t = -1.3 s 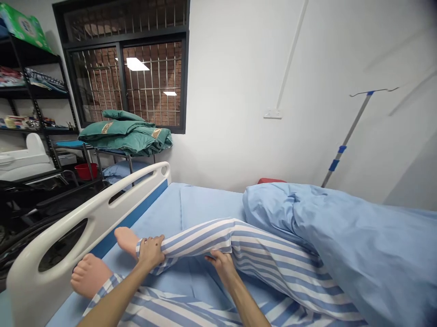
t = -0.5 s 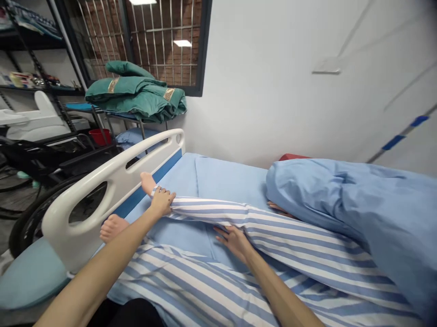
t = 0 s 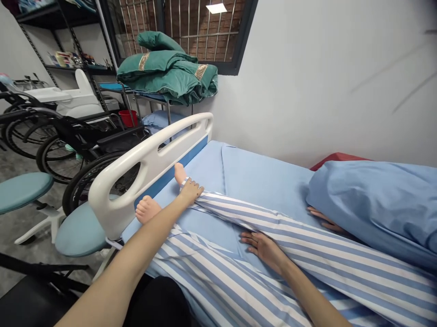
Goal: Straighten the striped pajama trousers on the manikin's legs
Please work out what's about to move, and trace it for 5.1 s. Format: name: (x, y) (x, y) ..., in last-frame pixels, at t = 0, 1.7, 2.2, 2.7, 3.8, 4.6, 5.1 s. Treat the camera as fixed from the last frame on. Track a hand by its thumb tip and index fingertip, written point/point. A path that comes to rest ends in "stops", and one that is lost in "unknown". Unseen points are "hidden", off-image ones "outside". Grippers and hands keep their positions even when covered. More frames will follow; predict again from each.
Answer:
manikin leg in striped pajama trousers: (274, 225) (281, 240) stops
manikin leg in striped pajama trousers: (236, 283) outside outside outside outside outside outside
left hand: (196, 195)/(201, 190) (175, 247)/(192, 232) (190, 260)/(204, 241) (233, 293)/(236, 266) (165, 272)/(182, 256) (198, 274)/(213, 250) (207, 281)/(219, 256)
right hand: (252, 233)/(245, 233) outside outside unknown

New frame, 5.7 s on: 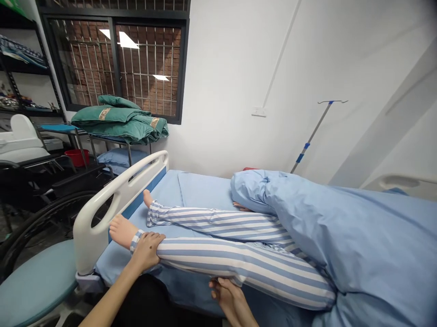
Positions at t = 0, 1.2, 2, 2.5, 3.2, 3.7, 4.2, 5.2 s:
manikin leg in striped pajama trousers: (234, 261) (241, 244) (230, 257) (220, 253) (217, 259) (215, 259) (189, 262) (189, 262)
left hand: (156, 254)/(166, 240) (172, 254)/(177, 237) (161, 256)/(167, 240) (148, 245)/(157, 235) (151, 247)/(159, 238) stops
right hand: (220, 277)/(217, 276) (235, 272)/(229, 264) (222, 275)/(218, 272) (204, 265)/(204, 268) (201, 271)/(199, 281) (203, 282)/(201, 286) (205, 253)/(203, 255) (153, 212)/(157, 201)

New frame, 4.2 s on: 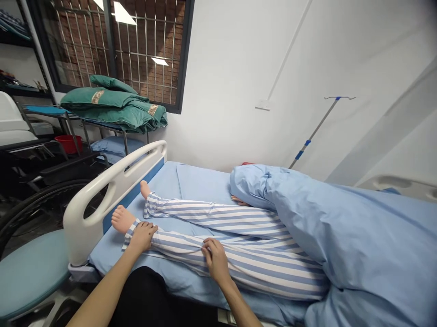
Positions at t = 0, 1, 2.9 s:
left hand: (149, 242)/(157, 231) (151, 241)/(157, 231) (147, 212)/(150, 212)
right hand: (204, 248)/(203, 250) (151, 204)/(155, 193) (151, 215)/(152, 212)

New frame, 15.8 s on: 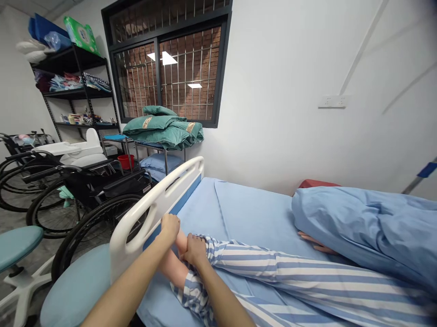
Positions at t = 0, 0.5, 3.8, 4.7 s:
manikin leg in striped pajama trousers: (273, 317) (273, 317) outside outside
left hand: (177, 223)/(175, 226) (180, 219)/(180, 220) (171, 241)/(166, 243) (160, 241)/(158, 245)
right hand: (182, 259)/(189, 240) (181, 256)/(189, 240) (167, 288)/(175, 264) (166, 293)/(175, 263)

